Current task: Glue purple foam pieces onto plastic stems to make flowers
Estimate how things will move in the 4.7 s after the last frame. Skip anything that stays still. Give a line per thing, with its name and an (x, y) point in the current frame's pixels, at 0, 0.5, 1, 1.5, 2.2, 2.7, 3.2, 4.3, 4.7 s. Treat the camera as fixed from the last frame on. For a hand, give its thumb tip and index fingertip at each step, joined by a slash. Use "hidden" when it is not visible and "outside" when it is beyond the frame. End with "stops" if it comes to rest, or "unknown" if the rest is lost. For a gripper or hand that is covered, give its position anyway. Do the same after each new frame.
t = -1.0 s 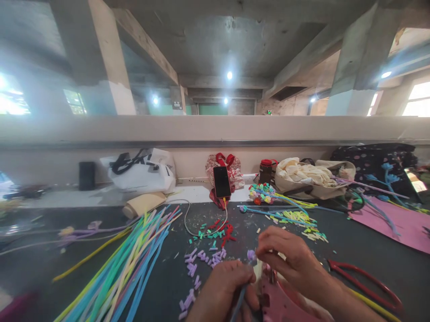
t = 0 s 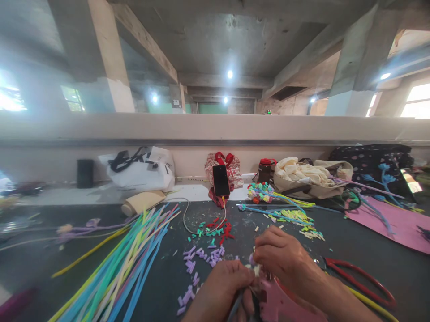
blue stem with purple flower: (241, 292) (240, 276) (243, 269) (236, 265) (236, 262) (231, 266) (206, 279) (175, 299) (174, 296)
left hand: (256, 270)/(254, 293) (251, 257)/(248, 271) (252, 255)/(246, 263) (240, 248)/(245, 265) (236, 244)/(246, 255) (235, 248)/(234, 252) (227, 241)/(222, 249) (201, 242)/(203, 250) (200, 243)/(200, 251)
right hand: (260, 257)/(255, 267) (272, 236)/(259, 231) (261, 248)/(255, 255) (258, 255)/(258, 264) (231, 276)/(240, 291) (249, 266)/(250, 279) (267, 263)/(262, 270) (220, 290)/(214, 305) (224, 288)/(218, 295)

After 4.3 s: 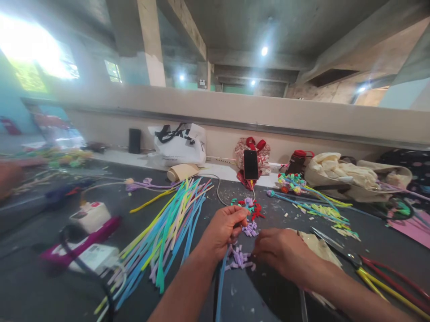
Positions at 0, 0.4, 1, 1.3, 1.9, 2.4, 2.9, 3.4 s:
blue stem with purple flower: (228, 246) (228, 244) (227, 240) (233, 242) (251, 243) (256, 242) (257, 245) (265, 257)
small purple foam piece: hidden hidden hidden (259, 233) (265, 232) (267, 231) (270, 233) hidden
left hand: (249, 210)/(248, 217) (249, 210)/(248, 217) (247, 209)/(244, 216) (253, 213)/(250, 223) (267, 225)/(263, 232) (270, 224)/(266, 239) (271, 225)/(268, 243) (283, 236)/(281, 244)
right hand: (260, 251)/(254, 260) (262, 251)/(254, 255) (254, 258)/(253, 265) (266, 241)/(259, 243) (269, 234)/(269, 241) (271, 231)/(270, 238) (279, 230)/(275, 235) (320, 290)/(312, 271)

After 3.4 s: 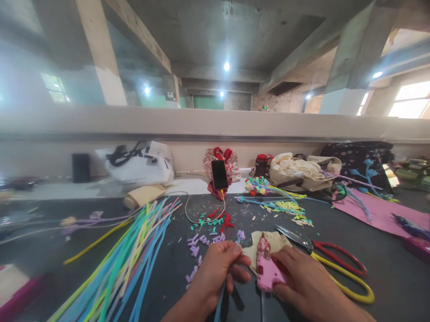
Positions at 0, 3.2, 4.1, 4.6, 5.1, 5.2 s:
blue stem with purple flower: (227, 272) (226, 251) (226, 252) (232, 256) (236, 259) (237, 263)
small purple foam piece: hidden (238, 237) (240, 236) (246, 243) hidden hidden
left hand: (243, 245)/(242, 253) (237, 231)/(237, 240) (239, 233)/(240, 243) (246, 237)/(247, 262) (246, 242)/(244, 258) (246, 246)/(244, 260)

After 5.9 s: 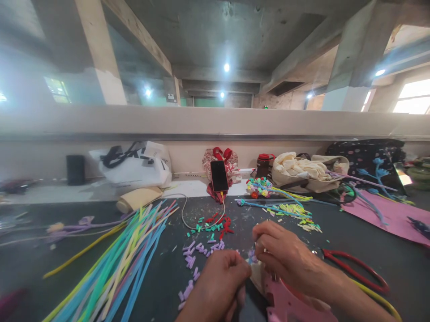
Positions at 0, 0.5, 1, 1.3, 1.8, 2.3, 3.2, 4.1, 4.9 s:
blue stem with purple flower: (240, 284) (240, 284) (238, 271) (240, 264) (247, 266) (248, 268) (229, 254) (219, 254) (198, 273)
left hand: (250, 268)/(248, 284) (249, 267)/(249, 281) (251, 252)/(245, 263) (253, 256)/(250, 263) (253, 256)/(255, 262) (253, 259)/(256, 263) (232, 243)/(233, 255) (221, 232)/(230, 243) (213, 240)/(211, 246)
right hand: (262, 251)/(263, 264) (260, 253)/(262, 265) (278, 239)/(265, 236) (274, 247)/(263, 242) (261, 276)/(252, 243) (261, 263)/(253, 249) (262, 255)/(256, 233) (263, 259)/(251, 264) (264, 257)/(265, 268)

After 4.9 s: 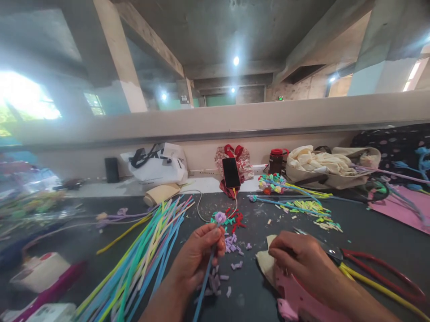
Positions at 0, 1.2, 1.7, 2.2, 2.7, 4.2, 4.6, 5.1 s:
blue stem with purple flower: (210, 259) (191, 272) (191, 271) (192, 271) (195, 267) (224, 260) stops
small purple foam piece: hidden hidden hidden hidden (219, 260) (233, 243) (239, 244) (235, 240)
left hand: (224, 232)/(222, 237) (212, 226)/(212, 235) (211, 227)/(212, 233) (212, 227)/(212, 233) (214, 228)/(214, 235) (233, 241)/(237, 251) (234, 240)/(235, 247) (233, 239)/(237, 247)
right hand: (274, 251)/(275, 261) (228, 272)/(227, 278) (221, 281)/(223, 289) (226, 273)/(224, 281) (226, 265)/(224, 273) (241, 249)/(233, 248) (243, 246)/(242, 251) (237, 240)/(238, 246)

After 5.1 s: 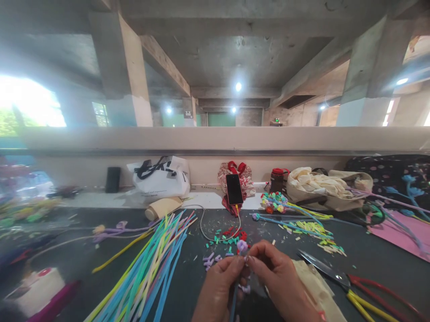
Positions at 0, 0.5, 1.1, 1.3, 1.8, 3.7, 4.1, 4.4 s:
pink hot glue gun: (273, 289) (273, 289) (273, 289) (302, 311) (325, 307) hidden hidden (314, 239)
blue stem with purple flower: (236, 279) (234, 280) (234, 289) (243, 298) (261, 296) (239, 255) (251, 265) (259, 278)
small purple foam piece: (246, 259) (245, 259) (245, 261) (259, 276) hidden (240, 239) hidden hidden
left hand: (245, 258)/(247, 267) (243, 258)/(245, 270) (247, 260)/(244, 271) (259, 272)/(257, 283) (274, 272)/(272, 281) (243, 243)/(245, 253) (263, 253)/(257, 265) (265, 270)/(269, 272)
right hand: (248, 259)/(249, 266) (245, 262)/(248, 269) (289, 261)/(277, 251) outside/(301, 301) outside/(319, 301) unknown

